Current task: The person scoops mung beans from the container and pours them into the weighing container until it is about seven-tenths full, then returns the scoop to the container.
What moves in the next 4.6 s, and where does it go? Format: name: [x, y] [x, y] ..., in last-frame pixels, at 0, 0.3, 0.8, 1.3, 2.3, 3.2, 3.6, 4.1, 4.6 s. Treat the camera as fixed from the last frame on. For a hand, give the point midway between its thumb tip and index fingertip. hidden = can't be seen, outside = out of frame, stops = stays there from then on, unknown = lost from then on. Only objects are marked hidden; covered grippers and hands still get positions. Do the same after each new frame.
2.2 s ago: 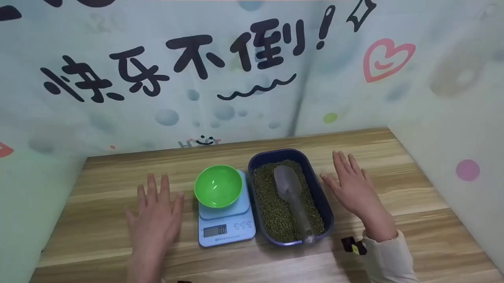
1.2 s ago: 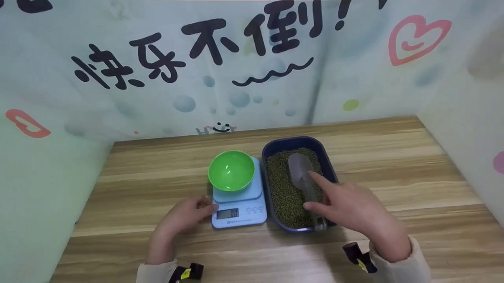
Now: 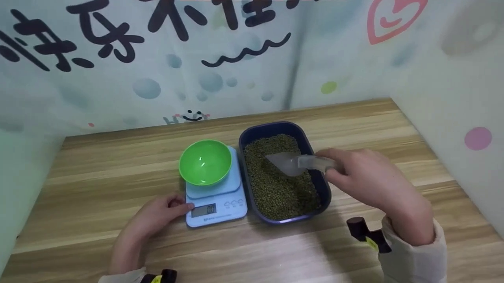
translucent plastic scoop: [298, 164] [313, 166] [318, 178] [306, 181] [287, 170] [275, 161] [274, 161] [279, 155] [279, 160]
right hand: [321, 156] [336, 157] [341, 164] [337, 187] [299, 178] [288, 174] [288, 174] [295, 169] [297, 171]

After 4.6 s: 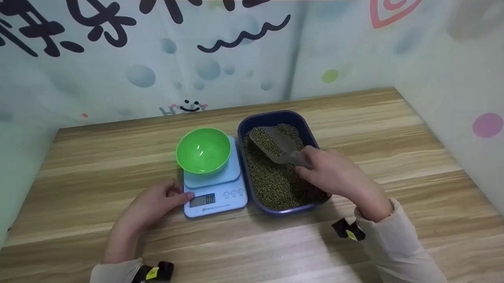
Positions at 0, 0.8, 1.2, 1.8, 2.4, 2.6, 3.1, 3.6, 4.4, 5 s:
translucent plastic scoop: [280, 149] [269, 137] [236, 137] [233, 145] [231, 142] [229, 142] stops
right hand: [298, 159] [291, 148] [259, 145] [252, 150] [248, 145] stops

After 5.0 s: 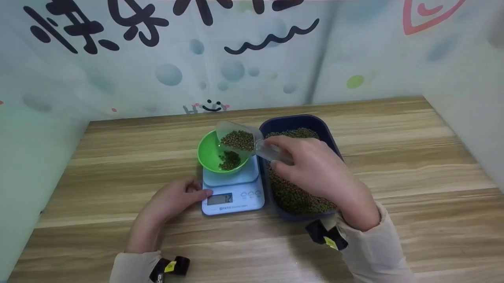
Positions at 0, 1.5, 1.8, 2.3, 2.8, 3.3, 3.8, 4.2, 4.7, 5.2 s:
translucent plastic scoop: [249, 143] [248, 142] [246, 142] [244, 140] [241, 136] [241, 135] [269, 128] [319, 139] [351, 181] [330, 184]
right hand: [268, 147] [265, 148] [264, 148] [264, 148] [263, 146] [265, 144] [296, 134] [340, 137] [360, 147] [335, 152]

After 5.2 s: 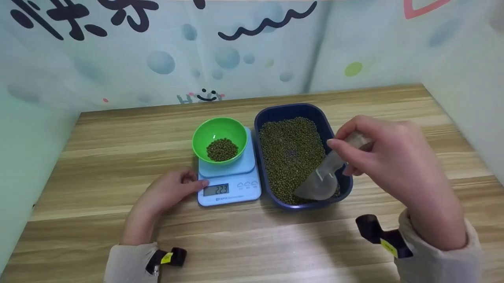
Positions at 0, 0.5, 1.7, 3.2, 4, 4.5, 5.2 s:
translucent plastic scoop: [328, 172] [314, 161] [294, 149] [286, 146] [287, 145] [287, 140] [295, 123]
right hand: [332, 140] [321, 129] [313, 149] [302, 163] [305, 160] [305, 158] [313, 145]

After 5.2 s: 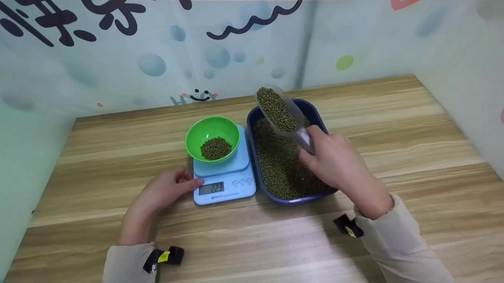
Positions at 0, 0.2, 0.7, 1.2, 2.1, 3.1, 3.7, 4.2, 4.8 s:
translucent plastic scoop: [285, 119] [289, 115] [288, 108] [256, 108] [235, 123] [240, 122] [238, 126] stops
right hand: [304, 139] [307, 137] [307, 131] [276, 128] [256, 136] [263, 128] [256, 130] stops

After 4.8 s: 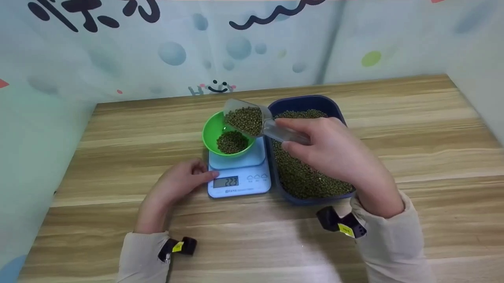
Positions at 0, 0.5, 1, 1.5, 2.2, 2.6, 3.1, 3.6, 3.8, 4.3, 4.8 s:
translucent plastic scoop: [258, 123] [259, 122] [260, 120] [258, 121] [254, 122] [254, 121] [256, 118] [254, 118] [252, 119] [249, 122] [247, 123]
right hand: [277, 128] [278, 128] [278, 126] [276, 127] [273, 129] [274, 127] [276, 126] [274, 126] [272, 127] [269, 129] [267, 130]

